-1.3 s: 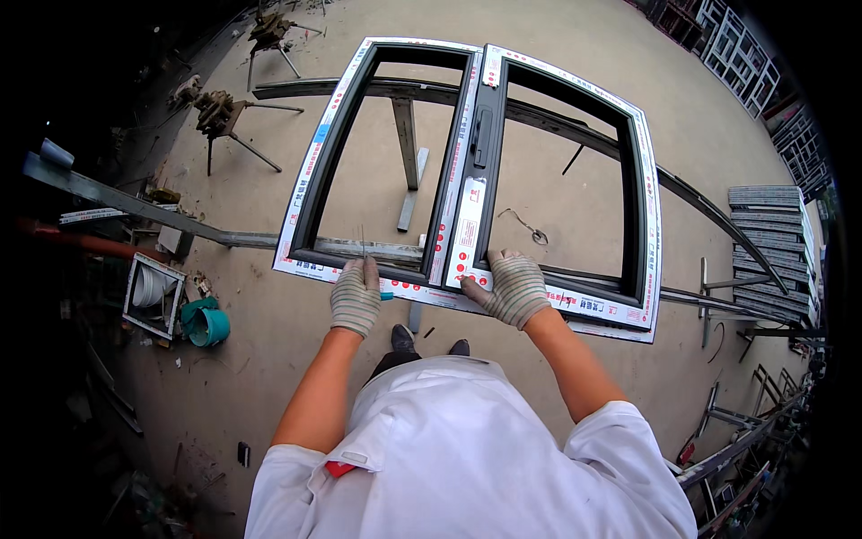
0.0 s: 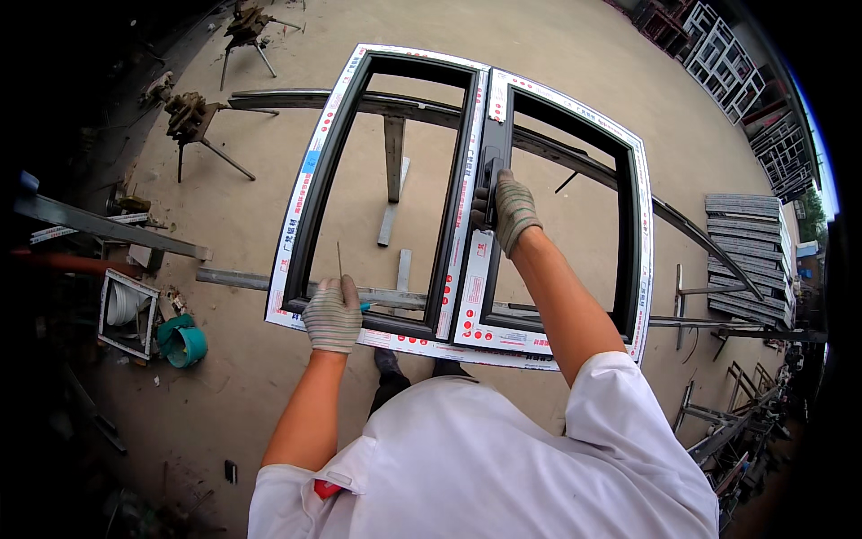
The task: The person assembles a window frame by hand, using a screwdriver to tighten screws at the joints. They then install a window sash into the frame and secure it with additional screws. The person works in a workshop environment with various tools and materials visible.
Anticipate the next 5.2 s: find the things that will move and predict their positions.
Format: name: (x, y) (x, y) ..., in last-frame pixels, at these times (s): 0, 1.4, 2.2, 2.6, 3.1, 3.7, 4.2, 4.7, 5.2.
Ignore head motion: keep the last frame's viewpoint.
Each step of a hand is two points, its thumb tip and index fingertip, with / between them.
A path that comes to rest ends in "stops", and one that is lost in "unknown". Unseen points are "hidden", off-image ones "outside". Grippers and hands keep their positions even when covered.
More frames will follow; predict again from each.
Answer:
black window sash with handle: (555, 216) (551, 220) (543, 223) (538, 202) stops
small teal T-handle hex key: (361, 305) (358, 308) (379, 329) (385, 505) (391, 496) outside outside outside outside
left hand: (347, 279)/(344, 291) (340, 282)/(338, 291) (342, 322)/(361, 329) (363, 510)/(378, 508) (380, 511)/(392, 502) outside outside outside outside
right hand: (502, 170)/(488, 185) (494, 165)/(497, 190) (503, 149)/(511, 146) (425, 233)/(424, 209) (378, 259)/(388, 222) (375, 283)/(382, 247) (347, 385)/(340, 369) (345, 401)/(346, 389) (374, 431)/(379, 423)

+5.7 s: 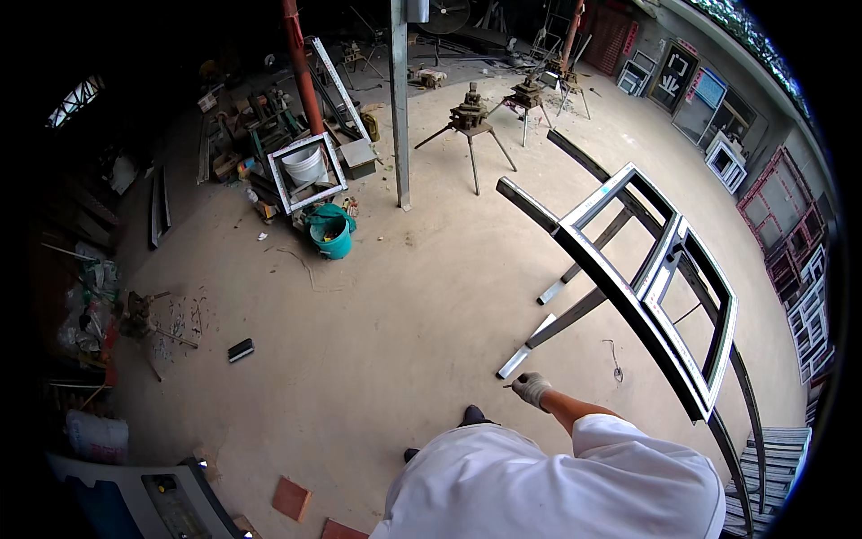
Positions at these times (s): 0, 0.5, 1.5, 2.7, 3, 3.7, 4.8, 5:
black window sash with handle: (687, 310) (687, 310) (690, 310) (677, 319) (684, 309) (697, 306) (718, 301) (718, 304)
large teal T-handle hex key: hidden hidden (381, 289) (546, 226) (564, 207) (610, 192) (680, 214) (680, 214)
left hand: outside outside (388, 294)/(381, 298) (546, 229)/(538, 230) (563, 213)/(556, 211) (611, 196)/(609, 199) (683, 218)/(681, 222) (681, 221)/(680, 223)
right hand: (515, 383)/(517, 385) (529, 356)/(529, 359) (650, 315)/(664, 316) (676, 257)/(676, 276) (648, 289)/(657, 306) (680, 281)/(677, 307) (731, 271)/(709, 290) (731, 272)/(709, 293)

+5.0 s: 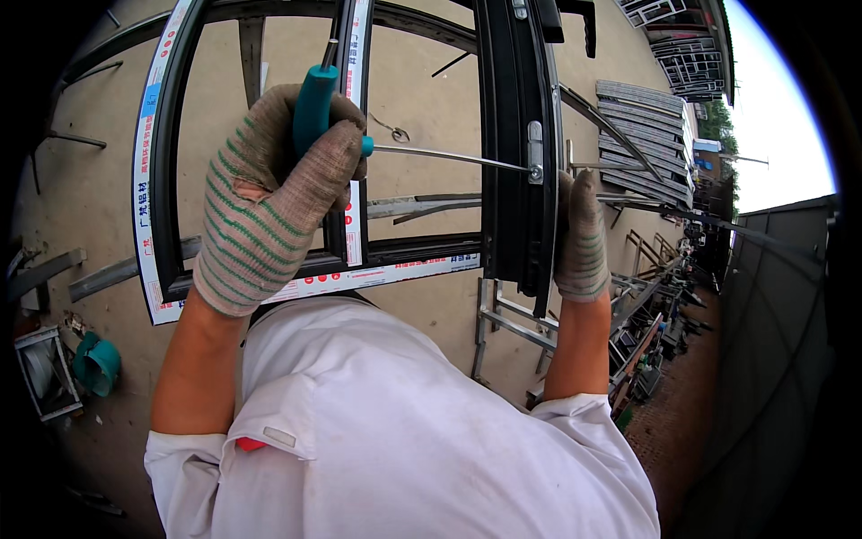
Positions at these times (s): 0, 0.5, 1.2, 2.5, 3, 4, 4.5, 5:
black window sash with handle: (535, 124) (534, 129) (533, 130) (534, 55) (508, 101) (492, 108) (488, 119) (483, 115)
large teal T-handle hex key: (331, 128) (334, 117) (412, 134) (495, 247) (416, 117) (348, 59) (298, 137) (236, 128)
left hand: (353, 134)/(354, 119) (352, 131)/(356, 95) (366, 171)/(437, 132) (445, 129)/(420, 89) (438, 120)/(384, 103) (337, 120)/(330, 117) (320, 109)/(297, 153) (262, 85)/(249, 130)
right hand: (591, 171)/(518, 175) (592, 171)/(519, 172) (583, 170)/(522, 179) (560, 165)/(524, 185) (520, 159)/(488, 175) (489, 156)/(469, 179) (448, 162)/(443, 177) (463, 167)/(454, 180)

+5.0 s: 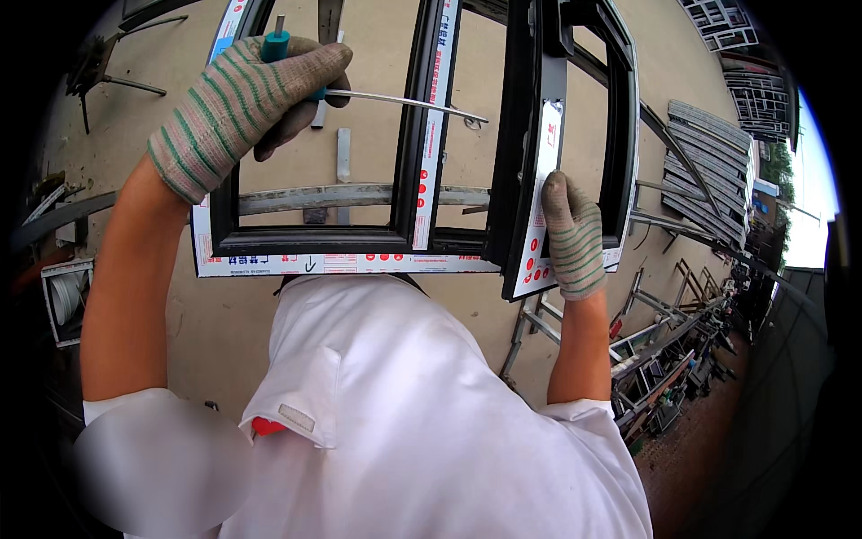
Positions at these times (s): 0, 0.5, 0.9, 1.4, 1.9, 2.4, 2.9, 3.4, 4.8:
black window sash with handle: (572, 121) (560, 129) (558, 133) (556, 137) (555, 138) (555, 149) (552, 140) (552, 132) (569, 76)
large teal T-handle hex key: (317, 92) (290, 72) (317, 137) (326, 169) (336, 182) (446, 180) (463, 179) (479, 158) outside
left hand: (351, 51)/(330, 96) (321, 59)/(321, 74) (370, 121)/(376, 120) (379, 148)/(385, 142) (386, 170)/(392, 153) (386, 210)/(406, 178) (396, 223)/(420, 195) (418, 200)/(428, 170) outside
right hand: (548, 172)/(532, 181) (572, 179)/(544, 200) (564, 183)/(545, 208) (565, 181)/(549, 216) (562, 179)/(547, 210) (560, 184)/(542, 210) (554, 182)/(539, 205) (553, 178)/(542, 205) (517, 216)/(534, 209)

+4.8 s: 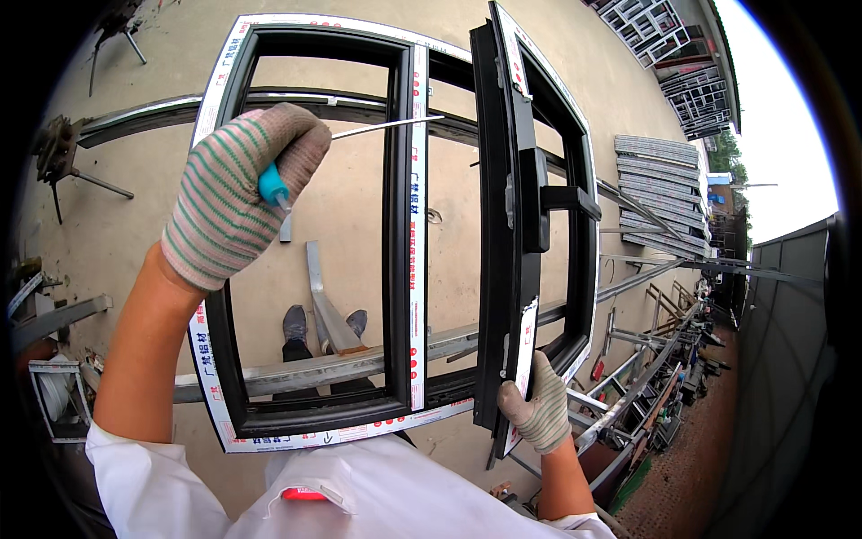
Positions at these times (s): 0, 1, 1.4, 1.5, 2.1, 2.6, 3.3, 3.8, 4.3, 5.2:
black window sash with handle: (539, 229) (544, 214) (559, 215) (561, 214) (555, 216) (553, 214) (551, 219) (550, 220) (545, 221) (529, 224)
large teal T-handle hex key: (285, 175) (410, 26) (443, 30) (445, 29) (447, 36) (480, 20) (479, 21) (474, 26) (467, 33) (418, 26)
left hand: (320, 144)/(319, 133) (426, 26)/(420, 28) (430, 15)/(423, 23) (433, 16)/(426, 24) (436, 17)/(428, 34) outside outside/(455, 8) (472, 4)/(425, 4) (458, 17)/(423, 12) (429, 27)/(401, 23)
right hand: (500, 386)/(513, 363) (519, 397)/(529, 362) (537, 399)/(541, 357) (535, 399)/(540, 358) (529, 397)/(540, 361) (526, 398)/(539, 364) (524, 398)/(533, 367) (523, 399)/(532, 364) (518, 401)/(526, 369) (490, 394)/(510, 368)

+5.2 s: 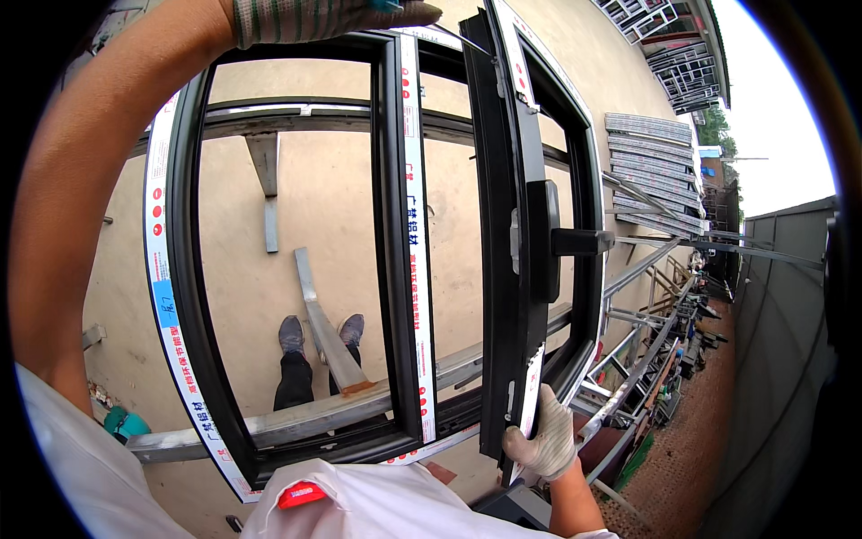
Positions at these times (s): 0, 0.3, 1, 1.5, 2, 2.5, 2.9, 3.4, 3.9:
black window sash with handle: (539, 240) (534, 241) (523, 237) (514, 238) (512, 261) (522, 273) (526, 272) (525, 265) (532, 268)
large teal T-handle hex key: (404, 12) (363, 15) (182, 71) (212, 352) (224, 384) (237, 425) (226, 425) stops
left hand: (419, 13)/(380, 10) (395, 23)/(375, 25) (213, 58)/(221, 59) (222, 321)/(223, 310) (227, 363)/(229, 354) (237, 408)/(234, 399) (228, 410)/(225, 399) stops
right hand: (505, 429)/(522, 395) (494, 427)/(515, 394) (469, 417)/(496, 385) (458, 370)/(468, 363) (453, 361)/(466, 356) (444, 361)/(456, 360) (443, 360)/(455, 353) (445, 365)/(457, 355) (443, 357)/(462, 332)

